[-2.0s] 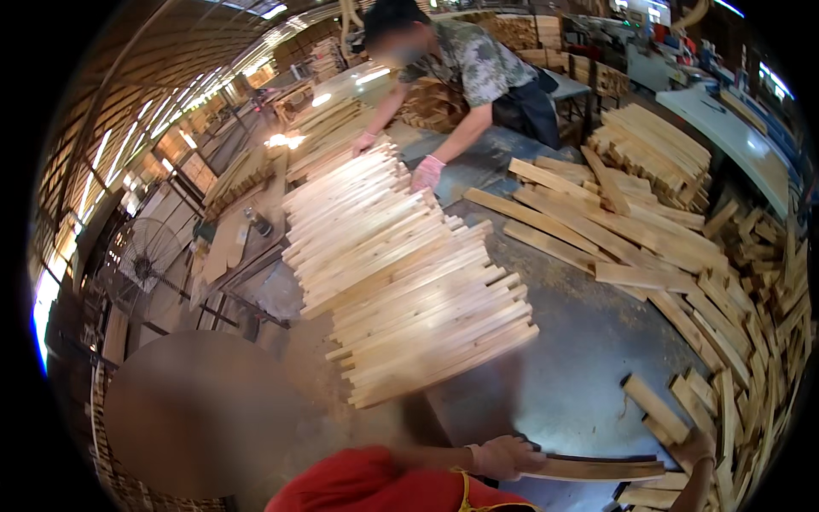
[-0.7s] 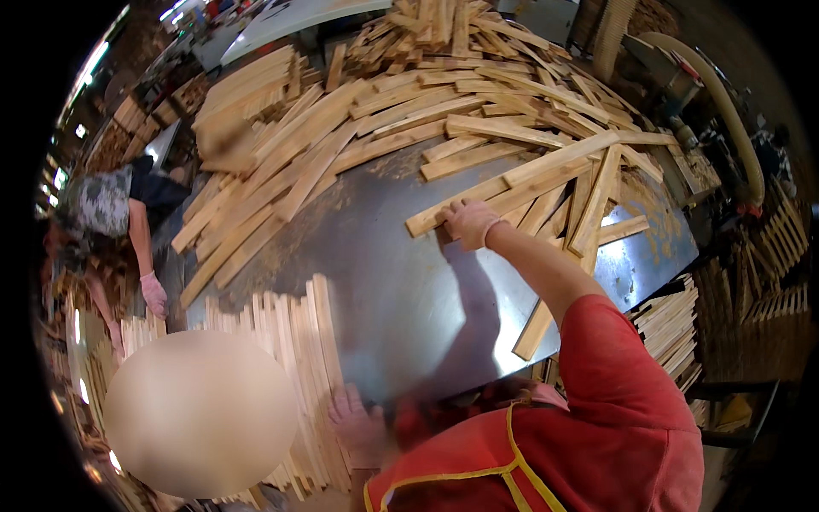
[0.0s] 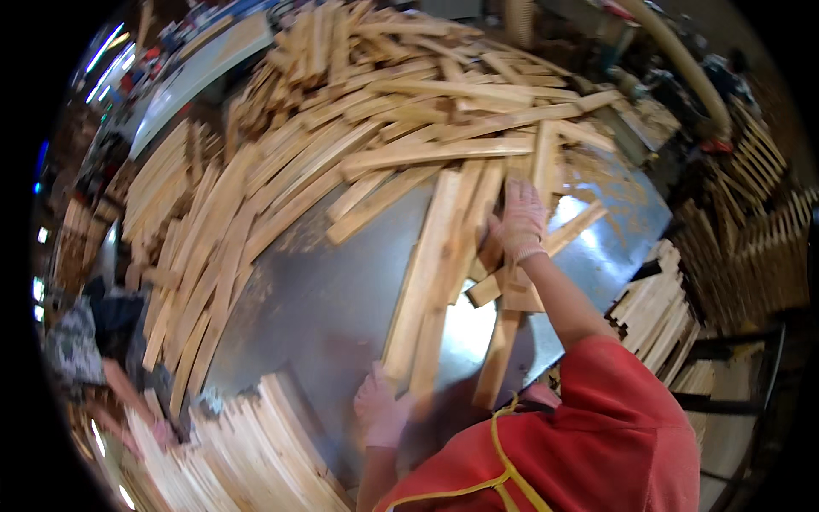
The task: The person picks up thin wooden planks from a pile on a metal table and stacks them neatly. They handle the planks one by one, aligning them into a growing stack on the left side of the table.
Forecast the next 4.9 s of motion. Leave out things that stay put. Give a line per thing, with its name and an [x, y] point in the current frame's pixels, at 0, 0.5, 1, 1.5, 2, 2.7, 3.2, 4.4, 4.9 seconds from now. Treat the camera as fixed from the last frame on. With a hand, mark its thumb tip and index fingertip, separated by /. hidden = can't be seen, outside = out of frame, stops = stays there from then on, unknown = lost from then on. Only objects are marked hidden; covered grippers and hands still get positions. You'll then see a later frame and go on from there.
pale wooden plank: [420, 275] [378, 387] [357, 411] [348, 404] [325, 443] [335, 448] [335, 448] hidden hidden
thin wooden plank: [537, 211] [472, 320] [374, 401] [357, 399] [329, 435] [341, 447] [341, 447] hidden hidden
thin wooden plank: [435, 154] [435, 154] [435, 154] [435, 154] [336, 270] [343, 422] [341, 422] [341, 422] hidden
thin wooden plank: [381, 202] [381, 202] [381, 202] [381, 202] [381, 202] [381, 202] [340, 334] [347, 419] [341, 442]
long knotted wooden plank: hidden hidden [434, 327] [434, 327] [434, 327] [434, 327] [434, 327] [357, 407] [310, 409]
left hand: [415, 396]/[374, 364] [368, 418]/[379, 405] [396, 458]/[385, 441] [388, 448]/[347, 430] [361, 471]/[333, 469] [409, 482]/[374, 473] [394, 445]/[357, 434] [386, 487]/[365, 469] [386, 448]/[354, 441]
right hand: [500, 209]/[511, 174] [466, 335]/[488, 302] [387, 450]/[378, 416] [370, 407]/[365, 403] [336, 292]/[336, 297] [354, 448]/[357, 441] [370, 377]/[358, 353] [363, 410]/[352, 389] [376, 441]/[372, 437]

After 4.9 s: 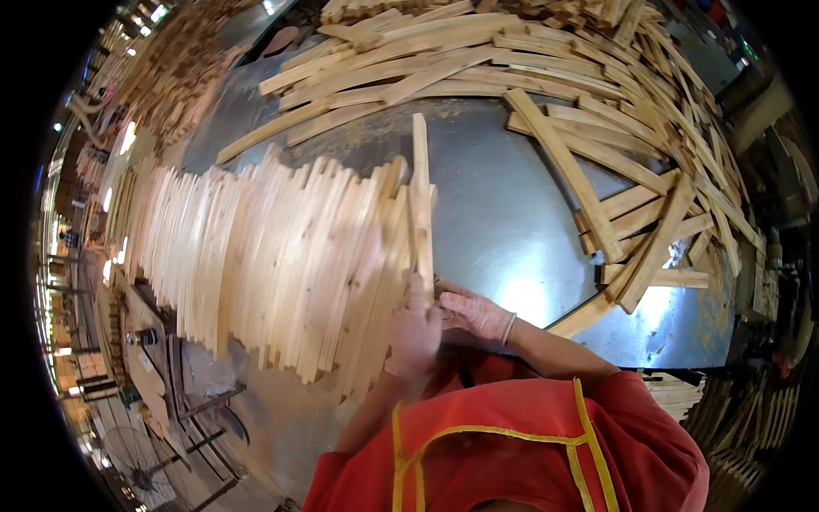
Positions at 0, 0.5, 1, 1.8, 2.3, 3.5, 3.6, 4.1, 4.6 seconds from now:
long knotted wooden plank: [421, 218] [529, 171] [461, 214] [545, 240] [689, 393] hidden hidden hidden hidden
thin wooden plank: [563, 173] [563, 173] [525, 185] [507, 215] [525, 230] [416, 276] [423, 278] stops
thin wooden plank: hidden hidden hidden [598, 180] [598, 180] [577, 212] [575, 228] [522, 246] [515, 261]
long wooden plank: hidden hidden hidden hidden [649, 163] [649, 163] [649, 163] [649, 161] [569, 230]
left hand: [441, 310]/[417, 280] [519, 286]/[506, 262] [462, 290]/[456, 269] [452, 339]/[439, 305] [520, 232]/[487, 209] [406, 325]/[386, 290] [426, 318]/[410, 286] [498, 333]/[487, 291] [512, 327]/[504, 289]
right hand: [444, 295]/[431, 291] [524, 224]/[501, 215] [533, 230]/[540, 199] [520, 298]/[516, 281] [657, 381]/[661, 387] [568, 262]/[560, 245] [562, 289]/[548, 269] [622, 199]/[645, 178] [542, 279]/[558, 253]

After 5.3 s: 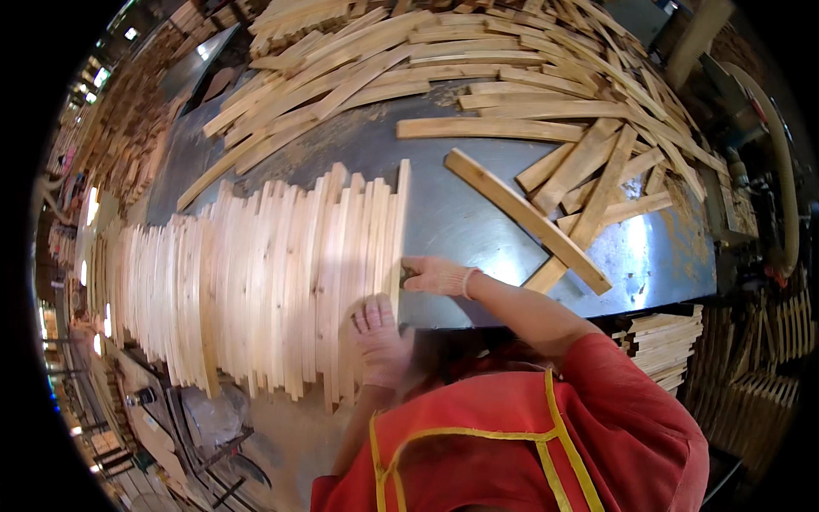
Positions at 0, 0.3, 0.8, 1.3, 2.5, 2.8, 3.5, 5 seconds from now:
knotted wooden plank: [527, 220] [525, 215] [467, 251] [419, 260] [398, 252] hidden hidden hidden
thin wooden plank: [576, 166] [576, 166] [577, 158] [438, 258] [413, 261] [413, 261] hidden hidden
thin wooden plank: [604, 186] [604, 186] [604, 186] [604, 186] [555, 220] [460, 228] [399, 261] [399, 261]
thin wooden plank: hidden hidden hidden [652, 163] [587, 177] [563, 157] [474, 224] [621, 198]
long wooden plank: [553, 269] [553, 269] [553, 269] [553, 269] [553, 269] [553, 269] [553, 269] [572, 275]
left hand: [408, 329]/[379, 295] [454, 319]/[436, 280] [483, 259]/[454, 241] [430, 293]/[405, 269] [534, 285]/[527, 246] [440, 341]/[433, 313] [439, 346]/[404, 306] [535, 294]/[534, 283]
right hand: [406, 282]/[411, 264] [550, 253]/[556, 220] [558, 170]/[579, 155] [444, 307]/[439, 283] [600, 195]/[598, 166] [563, 188]/[565, 168] [440, 288]/[428, 261] [583, 264]/[572, 259]

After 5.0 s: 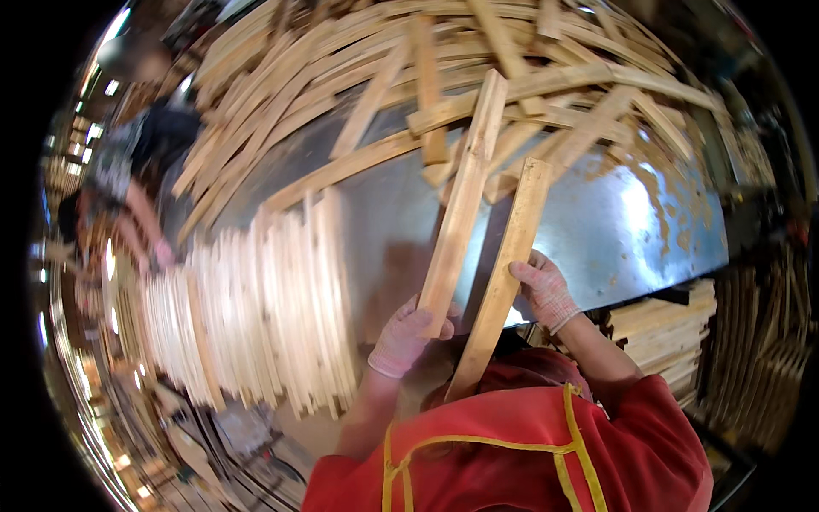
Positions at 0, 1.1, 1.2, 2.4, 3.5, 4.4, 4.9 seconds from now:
long wooden plank: [505, 275] [662, 321] [661, 327] hidden hidden hidden hidden
bundle of aligned planks: hidden hidden hidden [388, 269] [415, 227] [328, 280] [306, 306]
left hand: [429, 311]/[446, 293] [425, 216]/[384, 186] [430, 208]/[387, 181] [322, 402]/[299, 410] [323, 299]/[301, 298] [236, 362]/[231, 347] [271, 365]/[253, 346]
right hand: [510, 263]/[504, 256] [653, 322]/[655, 326] [655, 326]/[657, 331] [364, 300]/[361, 277] [381, 235]/[385, 217] [283, 329]/[286, 314] [253, 342]/[257, 332]

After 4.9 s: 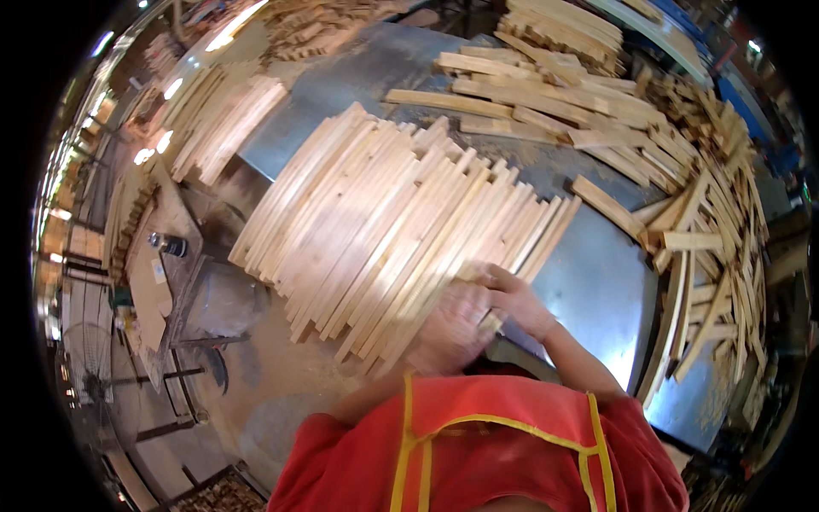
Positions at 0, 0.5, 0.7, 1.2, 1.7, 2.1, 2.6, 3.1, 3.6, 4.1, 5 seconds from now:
thin wooden plank: [612, 211] [612, 211] [612, 211] [612, 211] [593, 217] [552, 236] [428, 196] [396, 172] hidden hidden hidden
long wooden plank: hidden hidden hidden [663, 332] [663, 332] [666, 334] [547, 261] [404, 181] [415, 169] [415, 169] hidden
long wooden plank: hidden hidden hidden hidden hidden hidden [628, 264] [628, 264] [566, 199] [558, 198] [409, 187]
thin wooden plank: hidden hidden hidden [685, 239] [685, 239] [685, 239] [685, 239] [685, 239] [620, 210] [603, 278] [423, 195]
left hand: [487, 328]/[485, 294] [510, 325]/[513, 310] [475, 298]/[481, 279] [358, 232]/[362, 199] [423, 237]/[428, 195] [482, 268]/[492, 229] [373, 255]/[377, 228] [379, 238]/[373, 199] [507, 232]/[507, 201] [472, 230]/[479, 194] [381, 260]/[380, 219]
right hand: [487, 290]/[482, 279] [513, 269]/[521, 284] [481, 244]/[487, 261] [378, 192]/[388, 185] [582, 226]/[585, 208] [649, 282]/[667, 288] [547, 271]/[550, 269] [394, 206]/[404, 204] [613, 203]/[608, 208] [607, 273]/[605, 268] [497, 239]/[505, 229]

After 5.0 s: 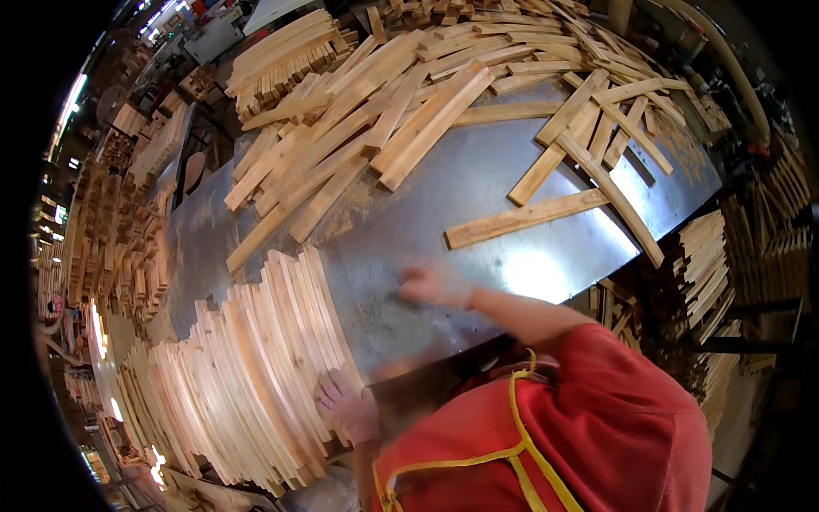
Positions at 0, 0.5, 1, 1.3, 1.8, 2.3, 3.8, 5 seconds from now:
golden wooden plank: [527, 218] [539, 216] [492, 248] [422, 294] [335, 346] [336, 331] [336, 331] hidden
thin wooden plank: [612, 195] [599, 180] [578, 214] [469, 259] [347, 339] [347, 327] [347, 327] hidden
knotted wooden plank: [553, 156] [553, 156] [553, 156] [553, 156] [553, 156] [478, 152] [341, 337] hidden
thin wooden plank: hidden hidden hidden hidden hidden hidden [428, 153] [453, 146]
left hand: [366, 390]/[332, 371] [477, 274]/[460, 240] [423, 300]/[423, 301] [397, 374]/[407, 374] [394, 393]/[365, 380] [400, 274]/[370, 251] [397, 379]/[371, 368] [456, 240]/[463, 248]
right hand: [410, 293]/[407, 275] [607, 215]/[616, 190] [584, 204]/[573, 203] [475, 252]/[467, 255] [378, 335]/[379, 328] [483, 187]/[484, 189] [390, 371]/[402, 354] [502, 184]/[509, 162]

